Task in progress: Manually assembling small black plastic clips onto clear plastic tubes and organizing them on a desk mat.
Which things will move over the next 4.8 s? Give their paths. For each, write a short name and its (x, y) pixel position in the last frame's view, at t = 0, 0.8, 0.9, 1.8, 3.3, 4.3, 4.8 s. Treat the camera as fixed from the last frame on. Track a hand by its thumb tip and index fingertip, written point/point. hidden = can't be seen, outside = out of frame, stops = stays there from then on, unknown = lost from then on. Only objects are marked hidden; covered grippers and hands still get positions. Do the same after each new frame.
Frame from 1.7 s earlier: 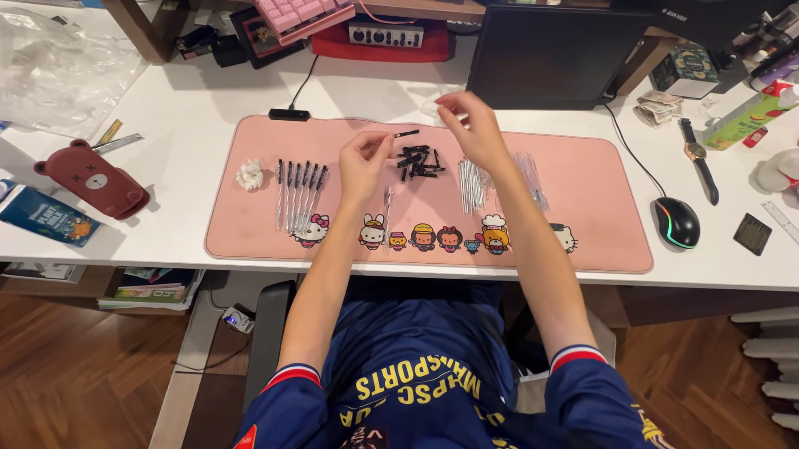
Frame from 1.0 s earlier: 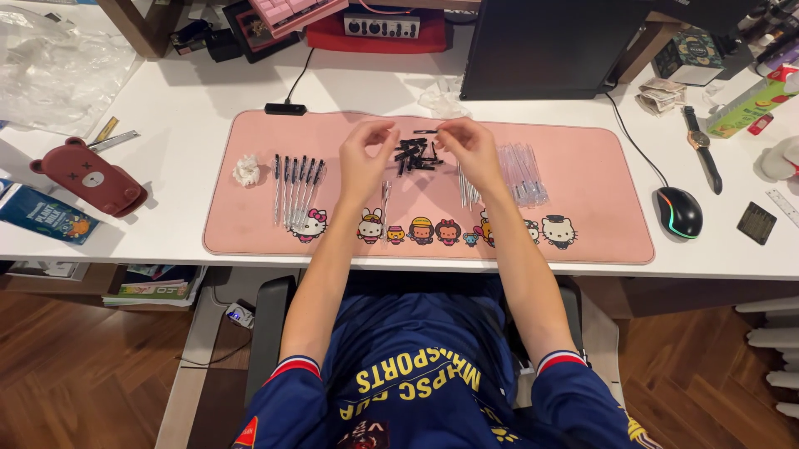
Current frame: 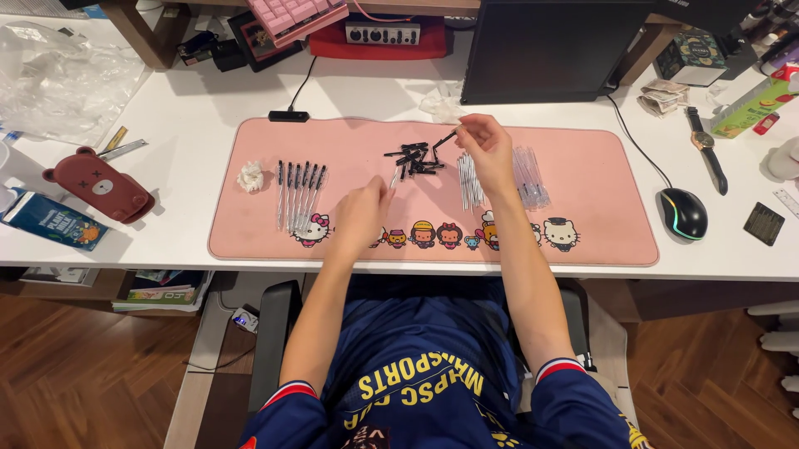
black plastic pen clip: (444, 138) (460, 135) (459, 136) (453, 140) (439, 143) (427, 142) (426, 139)
clear pen tube with refill: (392, 187) (421, 171) stops
left hand: (392, 192)/(382, 200) (425, 175)/(428, 171) (425, 176)/(427, 174) (421, 174)/(424, 173) (421, 171)/(424, 171) (424, 167)/(427, 163) (427, 166)/(427, 161)
right hand: (458, 129)/(462, 116) (473, 124)/(477, 117) (472, 124)/(474, 118) (461, 131)/(464, 123) (443, 143)/(442, 132) (421, 160)/(429, 129) (422, 157)/(428, 123)

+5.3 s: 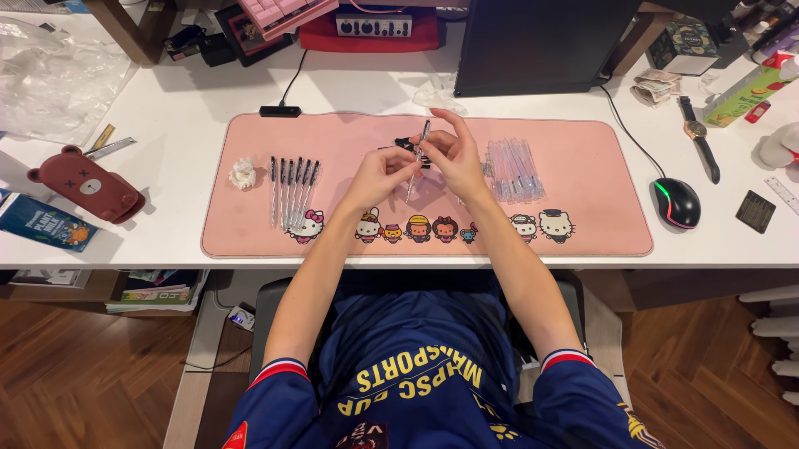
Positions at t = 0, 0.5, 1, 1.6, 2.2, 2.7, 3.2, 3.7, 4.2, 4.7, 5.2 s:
black plastic pen clip: (426, 128) (444, 126) (419, 140) (393, 188) (383, 126) (374, 127) (431, 169) (414, 169) (421, 145) (433, 141) (446, 142)
clear pen tube with refill: (417, 163) (410, 137) (387, 132) (415, 162) (417, 132) (400, 142) (402, 173) (394, 139) (392, 137) (400, 142) (413, 149)
left hand: (421, 167)/(421, 161) (403, 146)/(401, 134) (393, 135)/(392, 130) (412, 160)/(424, 164) (375, 138)/(377, 128) (389, 137)/(395, 135) (409, 169)/(419, 160) (397, 152)/(400, 143) (392, 141)/(397, 135) (404, 147)/(407, 138) (417, 153)/(422, 141)
right hand: (421, 145)/(431, 108) (442, 126)/(452, 120) (422, 144)/(433, 141) (430, 138)/(420, 141) (440, 135)/(443, 135) (433, 155)/(415, 133) (431, 143)/(428, 150) (409, 157)/(411, 150) (434, 147)/(414, 130) (454, 131)/(421, 131) (429, 140)/(428, 136)

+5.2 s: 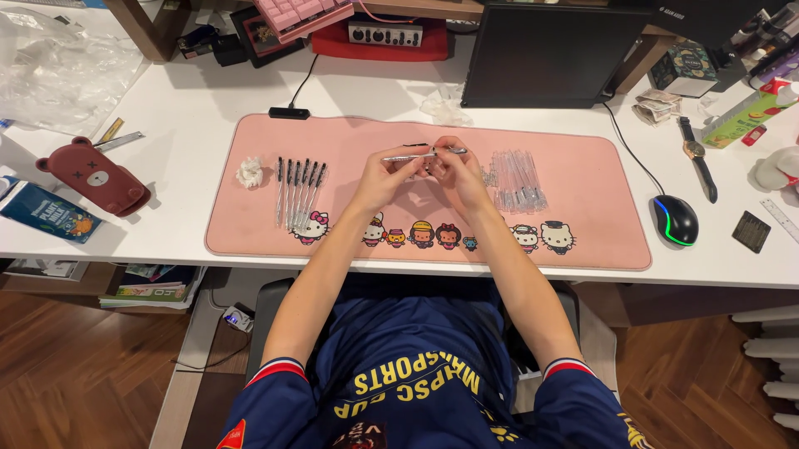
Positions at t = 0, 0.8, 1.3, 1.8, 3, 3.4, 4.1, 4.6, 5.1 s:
black plastic pen clip: (453, 151) (370, 173) (282, 164) stops
clear pen tube with refill: (421, 156) (345, 138) (278, 194) (280, 189) (278, 197) stops
empty clear pen tube: hidden hidden hidden hidden hidden (546, 171) (555, 158) (443, 149) (368, 126)
left hand: (424, 160)/(430, 149) (346, 138)/(345, 117) (285, 191)/(288, 187) (298, 199)/(297, 193) (399, 175)/(396, 181) (399, 175)/(395, 182) (397, 173)/(393, 179) (432, 154)/(438, 152) (364, 117)/(375, 124)
right hand: (437, 149)/(436, 145) (427, 165)/(423, 157) (436, 161)/(433, 153) (485, 192)/(483, 185) (539, 178)/(549, 185) (550, 177)/(555, 183) (556, 165)/(562, 167) (464, 153)/(467, 144) (417, 134)/(418, 116)

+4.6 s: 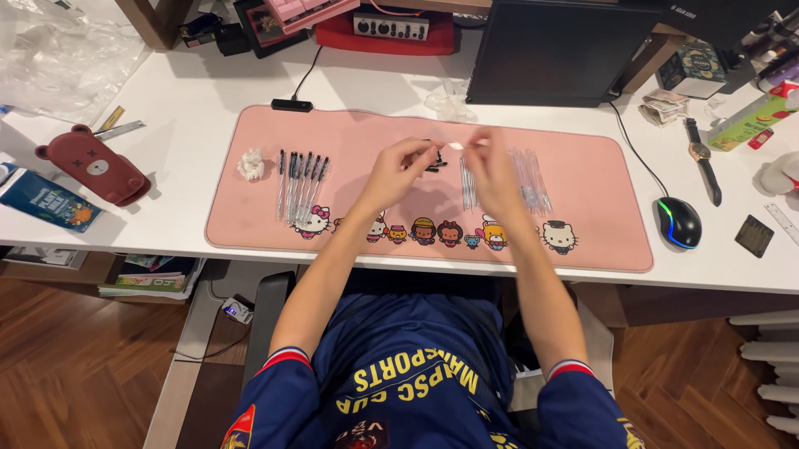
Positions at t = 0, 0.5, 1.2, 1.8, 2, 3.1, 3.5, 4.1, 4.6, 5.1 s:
empty clear pen tube: (447, 146) (372, 121) (390, 106) (427, 129) (439, 127) (434, 135) (404, 121) (409, 144) (445, 125) (447, 129)
white tissue: (449, 101) (449, 101) (428, 97) (418, 133) (428, 135) (447, 126) (443, 128) (416, 165) (434, 133) (445, 126)
left hand: (436, 151)/(442, 148) (368, 111)/(379, 119) (386, 128)/(384, 98) (413, 145)/(413, 139) (420, 156)/(421, 140) (417, 149)/(415, 141) (388, 124)/(390, 119) (414, 141)/(414, 137) (407, 140)/(412, 144) (419, 149)/(420, 164)
right hand: (468, 151)/(471, 141) (421, 129)/(423, 112) (440, 102)/(439, 88) (421, 139)/(421, 128) (431, 132)/(428, 126) (456, 119)/(449, 119) (450, 127)/(444, 124) (408, 159)/(406, 160) (440, 129)/(432, 125) (454, 121)/(446, 119)

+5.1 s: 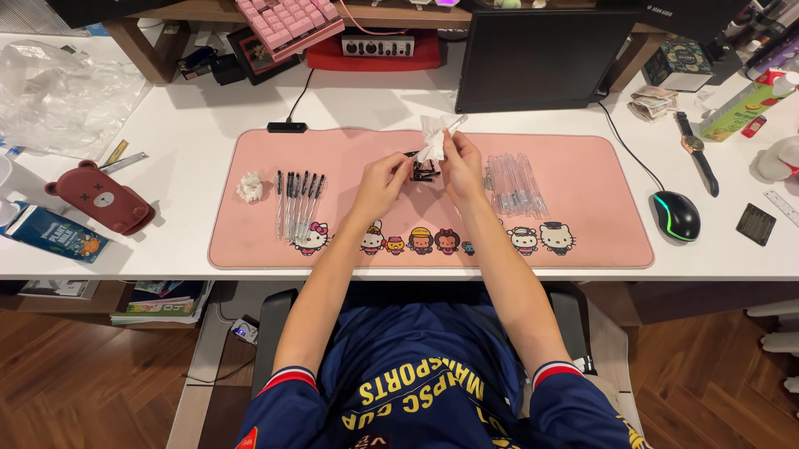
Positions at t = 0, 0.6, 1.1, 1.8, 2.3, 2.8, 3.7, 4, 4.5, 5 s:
empty clear pen tube: (437, 138) (426, 149) (431, 145) (376, 103) (397, 121) (364, 157) (379, 147) (382, 148) (385, 150) (391, 150)
white tissue: (434, 136) (441, 134) (434, 138) (432, 132) (440, 105) (427, 103) stops
left hand: (411, 160)/(413, 174) (406, 161)/(405, 185) (410, 165)/(405, 186) (370, 140)/(383, 156) (374, 138)/(379, 138) (357, 131)/(369, 136) (381, 151)/(380, 138) (384, 153)/(383, 140) (386, 152)/(385, 138) (384, 143)/(379, 135)
right hand: (443, 130)/(435, 129) (452, 129)/(446, 127) (440, 133)/(433, 134) (429, 129)/(439, 116) (446, 110)/(450, 92) (438, 158)/(440, 155) (483, 170)/(491, 169) (488, 170)/(489, 171) (491, 160)/(494, 161) (458, 127)/(452, 117)

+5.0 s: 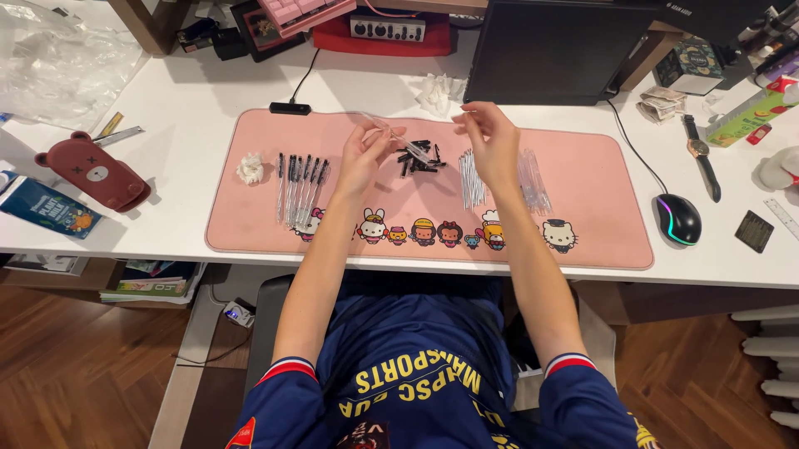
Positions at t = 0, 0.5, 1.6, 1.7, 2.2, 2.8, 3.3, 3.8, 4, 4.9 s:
empty clear pen tube: (397, 138) (392, 127) (415, 138) (416, 138) (418, 141) (430, 161) (433, 164) (421, 183) (418, 174) (381, 183)
left hand: (390, 130)/(385, 122) (378, 125)/(373, 121) (407, 143)/(398, 140) (409, 145)/(400, 142) (413, 149)/(405, 147) (432, 178)/(429, 175) (432, 182)/(439, 175) (429, 178)/(432, 170) (422, 172)/(420, 162) (386, 192)/(373, 185)
right hand: (467, 118)/(463, 107) (447, 129)/(445, 127) (458, 126)/(453, 124) (458, 125)/(453, 122) (459, 126)/(453, 118) (443, 133)/(443, 115) (443, 136)/(444, 120) (420, 152)/(424, 140) (444, 136)/(437, 128) (465, 183)/(469, 187)

